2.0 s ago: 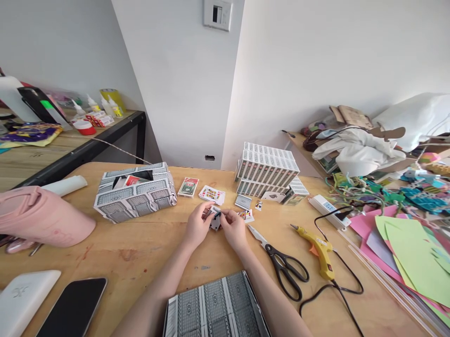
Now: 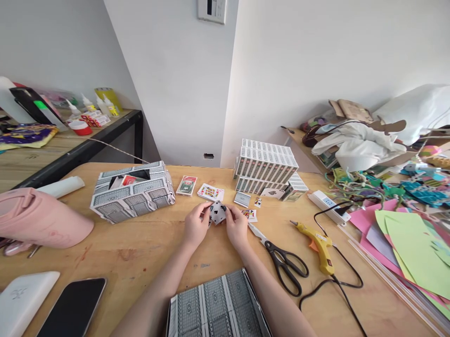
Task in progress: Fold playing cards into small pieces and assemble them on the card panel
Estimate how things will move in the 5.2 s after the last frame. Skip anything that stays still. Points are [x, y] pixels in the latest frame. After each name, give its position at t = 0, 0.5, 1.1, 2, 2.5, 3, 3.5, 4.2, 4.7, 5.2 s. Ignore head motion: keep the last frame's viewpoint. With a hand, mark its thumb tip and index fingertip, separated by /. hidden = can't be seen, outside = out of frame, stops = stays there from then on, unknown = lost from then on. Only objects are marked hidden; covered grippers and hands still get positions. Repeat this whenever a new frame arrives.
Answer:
ace of spades playing card: [209, 206] [209, 206] [204, 209] [193, 207] stops
left hand: [209, 210]/[213, 204] [213, 208]/[218, 209] [219, 213]/[224, 215] [218, 219]/[217, 217] [215, 222]/[215, 219] [215, 222]/[215, 219] [215, 222]/[215, 220] [216, 222]/[214, 220] [218, 223]/[219, 219] [212, 208]/[216, 213]
right hand: [227, 210]/[221, 207] [229, 209]/[224, 206] [237, 205]/[234, 204] [229, 208]/[229, 209] [222, 213]/[220, 204] [224, 212]/[220, 204] [224, 212]/[220, 203] [220, 216]/[221, 201] [219, 219]/[220, 206] [217, 220]/[233, 198]

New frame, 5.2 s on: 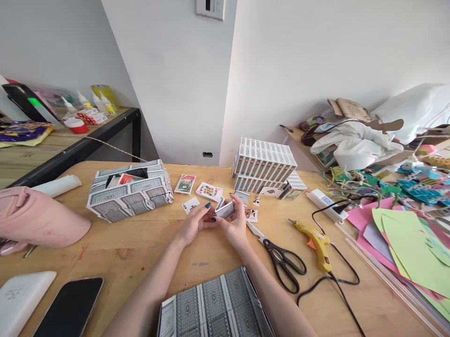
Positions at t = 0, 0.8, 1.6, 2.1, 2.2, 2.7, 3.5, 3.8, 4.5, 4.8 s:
folded grey-backed playing card piece: [224, 210] [218, 212] [218, 209] [216, 210] [216, 210] [217, 210] [215, 208] [215, 209] [216, 213] [215, 214]
left hand: [210, 207]/[215, 212] [218, 221]/[212, 215] [210, 219]/[214, 220] [209, 217]/[212, 220] [209, 217]/[213, 220] [211, 218]/[214, 219] [208, 217]/[213, 199] [208, 217]/[215, 199] [211, 210]/[212, 211] [210, 209]/[210, 213]
right hand: [216, 219]/[231, 196] [223, 210]/[232, 195] [224, 208]/[220, 200] [221, 210]/[215, 211] [221, 210]/[216, 212] [221, 209]/[220, 215] [217, 216]/[215, 208] [219, 216]/[215, 210] [211, 221]/[216, 213] [213, 221]/[215, 213]

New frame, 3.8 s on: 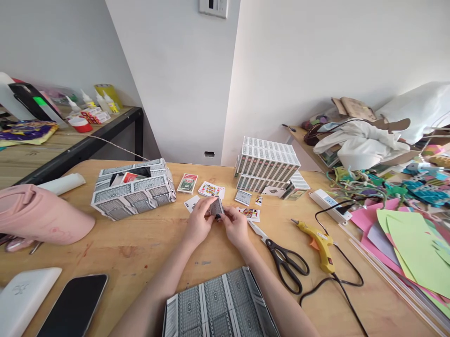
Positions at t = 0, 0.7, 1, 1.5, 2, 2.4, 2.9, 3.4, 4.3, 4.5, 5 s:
folded grey-backed playing card piece: [217, 208] [218, 213] [217, 213] [217, 215] [217, 219] stops
ace of spades playing card: [193, 204] [193, 204] [193, 204] [193, 204] [193, 204] [193, 204] [193, 204] [200, 206] [210, 214] [210, 214] [216, 211]
left hand: [210, 216]/[217, 199] [214, 209]/[214, 210] [212, 208]/[212, 213] [209, 205]/[210, 216] [214, 209]/[215, 219] [212, 207]/[212, 220] [208, 207]/[213, 207] [209, 211]/[204, 199] [203, 212]/[206, 198] [201, 208]/[206, 196] [207, 206]/[210, 196]
right hand: [221, 215]/[217, 209] [213, 220]/[218, 213] [215, 220]/[217, 212] [219, 212]/[220, 215] [223, 208]/[223, 218] [222, 209]/[222, 222] [228, 208]/[226, 219] [238, 206]/[234, 205] [206, 228]/[214, 201] [207, 226]/[216, 202] [213, 223]/[223, 200]

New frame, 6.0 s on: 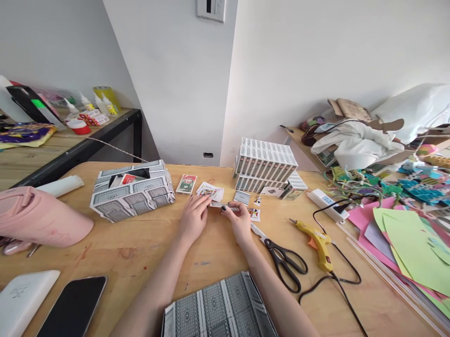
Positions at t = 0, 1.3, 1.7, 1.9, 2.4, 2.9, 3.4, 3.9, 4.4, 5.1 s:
folded grey-backed playing card piece: [231, 210] [205, 238] stops
colourful face playing card: [206, 193] [206, 194] [218, 210] stops
left hand: [206, 209]/[214, 200] [198, 204]/[202, 200] [207, 212]/[214, 202] [211, 210]/[211, 195] [210, 206]/[210, 204] [211, 207]/[210, 208] [210, 208]/[211, 208] [210, 208]/[211, 208] [210, 208]/[211, 209] [204, 209]/[208, 210]
right hand: [225, 208]/[229, 205] [229, 204]/[226, 211] [226, 206]/[224, 208] [223, 209]/[223, 207] [224, 208]/[219, 210] [225, 208]/[220, 211] [223, 209]/[218, 208] [223, 209]/[218, 207] [223, 209]/[219, 209] [222, 210]/[221, 212]

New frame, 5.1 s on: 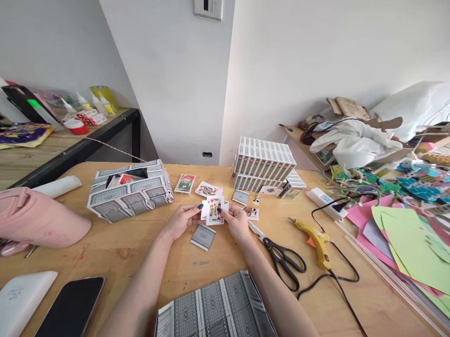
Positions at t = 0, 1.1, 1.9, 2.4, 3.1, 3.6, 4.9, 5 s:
ace of spades playing card: [214, 210] [221, 211] [219, 213] [220, 212] [223, 209] stops
left hand: [202, 209]/[207, 210] [211, 213]/[212, 211] [203, 204]/[201, 215] [203, 203]/[202, 216] [210, 208]/[209, 213] [211, 209]/[210, 213] [216, 216]/[217, 217] [214, 214]/[215, 215]
right hand: [221, 209]/[219, 211] [219, 212]/[220, 216] [214, 213]/[217, 219] [217, 212]/[218, 216] [221, 209]/[221, 211] [226, 207]/[220, 204] [229, 208]/[227, 203] [228, 208]/[227, 202]

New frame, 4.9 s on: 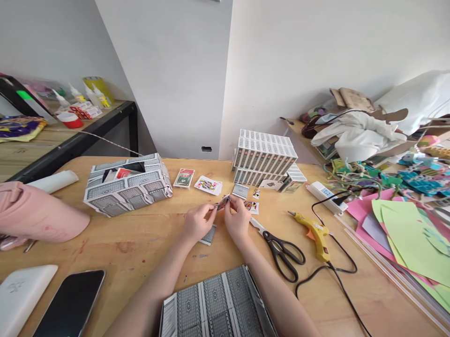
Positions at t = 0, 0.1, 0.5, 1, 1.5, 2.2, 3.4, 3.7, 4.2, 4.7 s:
left hand: [215, 210]/[217, 211] [213, 208]/[215, 209] [216, 212]/[218, 213] [218, 216]/[224, 215] [215, 212]/[219, 212] [216, 208]/[216, 212] [212, 203]/[213, 203] stops
right hand: [229, 203]/[227, 198] [228, 202]/[226, 196] [229, 201]/[226, 196] [231, 202]/[228, 200] [232, 201]/[228, 196] [228, 204]/[224, 201] [227, 202]/[222, 202] [226, 204]/[221, 202] [225, 203]/[222, 202] [226, 197]/[215, 199]

